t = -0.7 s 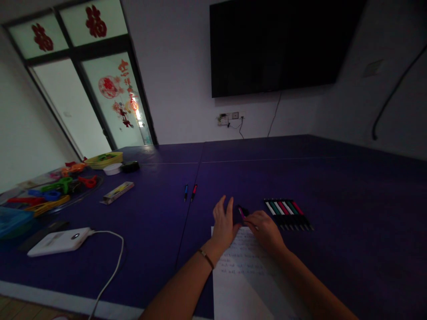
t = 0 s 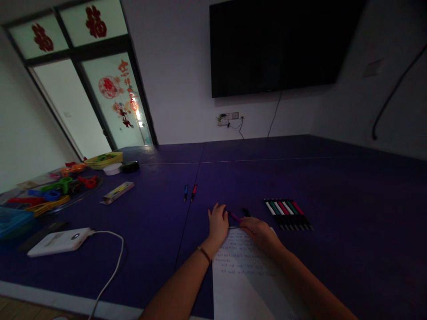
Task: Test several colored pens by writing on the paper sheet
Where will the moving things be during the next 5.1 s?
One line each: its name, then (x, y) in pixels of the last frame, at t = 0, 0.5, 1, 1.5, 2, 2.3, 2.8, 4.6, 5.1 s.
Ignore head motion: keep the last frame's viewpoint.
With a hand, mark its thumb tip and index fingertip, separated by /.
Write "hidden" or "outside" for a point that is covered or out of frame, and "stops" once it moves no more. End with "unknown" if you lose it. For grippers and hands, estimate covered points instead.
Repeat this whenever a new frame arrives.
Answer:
purple pen barrel: (234, 216) (230, 210) (224, 203) (224, 204) (224, 202) (233, 208) (233, 211) (239, 213) (238, 213)
left hand: (226, 213)/(228, 207) (228, 215)/(230, 211) (218, 206)/(214, 203) (219, 206)/(214, 203) (219, 203)/(216, 204) (225, 207)/(223, 210) (225, 208)/(224, 211) (231, 210)/(230, 211) (232, 211)/(232, 211)
right hand: (243, 228)/(237, 229) (250, 219)/(245, 220) (258, 213)/(253, 212) (256, 214)/(251, 212) (247, 226)/(243, 228) (245, 225)/(243, 218) (247, 222)/(240, 220) (250, 217)/(249, 216) unknown

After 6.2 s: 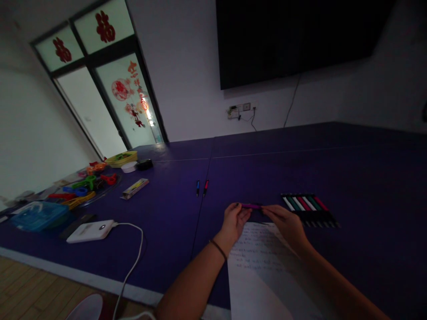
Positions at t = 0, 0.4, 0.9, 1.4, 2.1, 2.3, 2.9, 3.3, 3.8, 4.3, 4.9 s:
purple pen barrel: (250, 206) (239, 202) (234, 205) (234, 203) (242, 204) (243, 204) (243, 205) (234, 202) stops
left hand: (242, 205)/(239, 206) (232, 203)/(233, 205) (230, 203)/(231, 204) (230, 204)/(230, 205) (239, 203)/(238, 203) (242, 204)/(242, 204) (244, 203)/(246, 206) (232, 200)/(236, 203) stops
right hand: (264, 211)/(261, 210) (260, 217)/(258, 217) (264, 217)/(261, 219) (269, 212)/(266, 213) (266, 214)/(262, 215) (267, 214)/(263, 215) (266, 214)/(263, 215) (278, 205)/(272, 202) (264, 217)/(256, 215) (263, 220)/(259, 222) (274, 208)/(267, 206)

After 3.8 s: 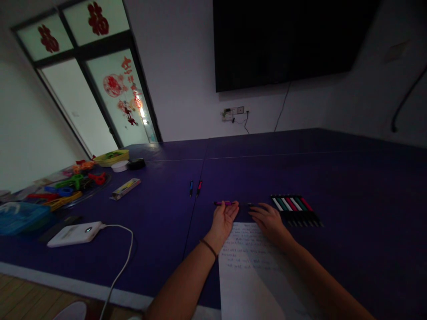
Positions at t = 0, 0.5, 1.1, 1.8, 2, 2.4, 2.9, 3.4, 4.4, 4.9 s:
black pen front section: (249, 211) (248, 213) (254, 205) (250, 207) (249, 207) (248, 208) (249, 210) (249, 211) (247, 208) (243, 205)
left hand: (224, 201)/(228, 203) (223, 202)/(227, 204) (223, 201)/(227, 204) (236, 204)/(238, 205) (239, 207)/(241, 208) (239, 205)/(243, 210) (236, 204)/(244, 211) (238, 205)/(244, 212) (232, 203)/(238, 209) (226, 202)/(232, 207)
right hand: (254, 217)/(248, 215) (254, 220)/(249, 222) (265, 208)/(258, 207) (260, 210)/(253, 209) (259, 210)/(253, 210) (257, 211)/(252, 211) (257, 212)/(252, 212) (257, 212)/(254, 212) (258, 209)/(256, 215) (255, 217)/(249, 212)

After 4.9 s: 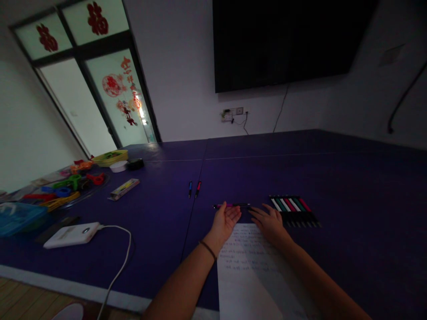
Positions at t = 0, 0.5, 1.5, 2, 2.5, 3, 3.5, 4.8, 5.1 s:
black pen grip sleeve: (251, 211) (257, 205) (257, 208) (262, 206) (268, 205) (258, 208) (258, 210) (264, 206) (269, 206)
left hand: (225, 202)/(231, 208) (225, 203)/(230, 207) (228, 202)/(234, 208) (225, 202)/(232, 207) (227, 202)/(234, 208) (228, 202)/(234, 208) (232, 204)/(239, 209) (226, 204)/(230, 208) (227, 204)/(232, 207)
right hand: (254, 218)/(248, 213) (260, 210)/(255, 205) (258, 212)/(253, 207) (264, 205)/(257, 204) (267, 205)/(264, 201) (259, 209)/(263, 208) (258, 209)/(260, 210) (267, 207)/(259, 204) (265, 207)/(261, 202)

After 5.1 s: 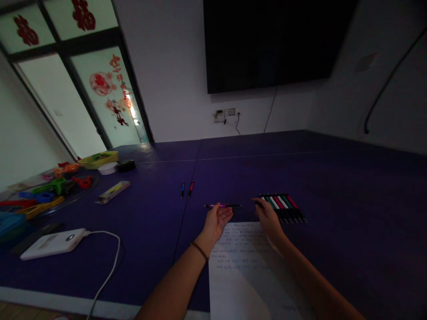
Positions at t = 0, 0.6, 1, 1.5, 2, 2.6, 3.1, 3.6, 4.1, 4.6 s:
purple pen barrel: (216, 205) (216, 205) (217, 206) (218, 205) (228, 210) (215, 206) (219, 206) stops
black pen grip sleeve: (259, 204) (257, 207) (249, 206) (245, 207) (243, 212) (230, 204) (235, 206) (240, 209) (241, 210) (238, 209)
left hand: (219, 204)/(224, 207) (220, 204)/(225, 207) (220, 204)/(226, 207) (222, 204)/(227, 207) (231, 208)/(238, 211) (218, 203)/(224, 206) (222, 204)/(228, 208) (225, 205)/(231, 209) (228, 206)/(227, 205) (224, 205)/(224, 207)
right hand: (256, 205)/(252, 200) (252, 206)/(249, 203) (249, 207)/(249, 204) (248, 208)/(249, 206) (244, 211)/(245, 214) (255, 216)/(248, 213) (248, 213)/(245, 212) (246, 210)/(246, 209) (247, 208)/(246, 217) (246, 208)/(246, 212)

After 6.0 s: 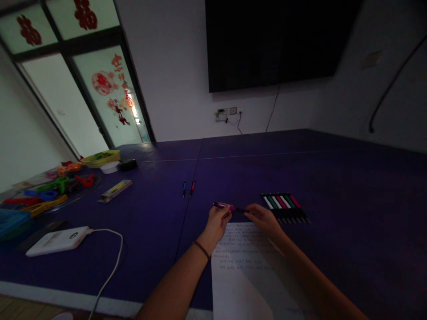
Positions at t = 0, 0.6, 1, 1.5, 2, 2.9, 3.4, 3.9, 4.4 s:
right hand: (244, 213)/(246, 212) (245, 211)/(246, 210) (248, 207)/(250, 219) (248, 208)/(251, 219) (248, 209)/(251, 221) (248, 208)/(246, 213) (249, 207)/(254, 221) (247, 212)/(245, 215) (248, 210)/(251, 221)

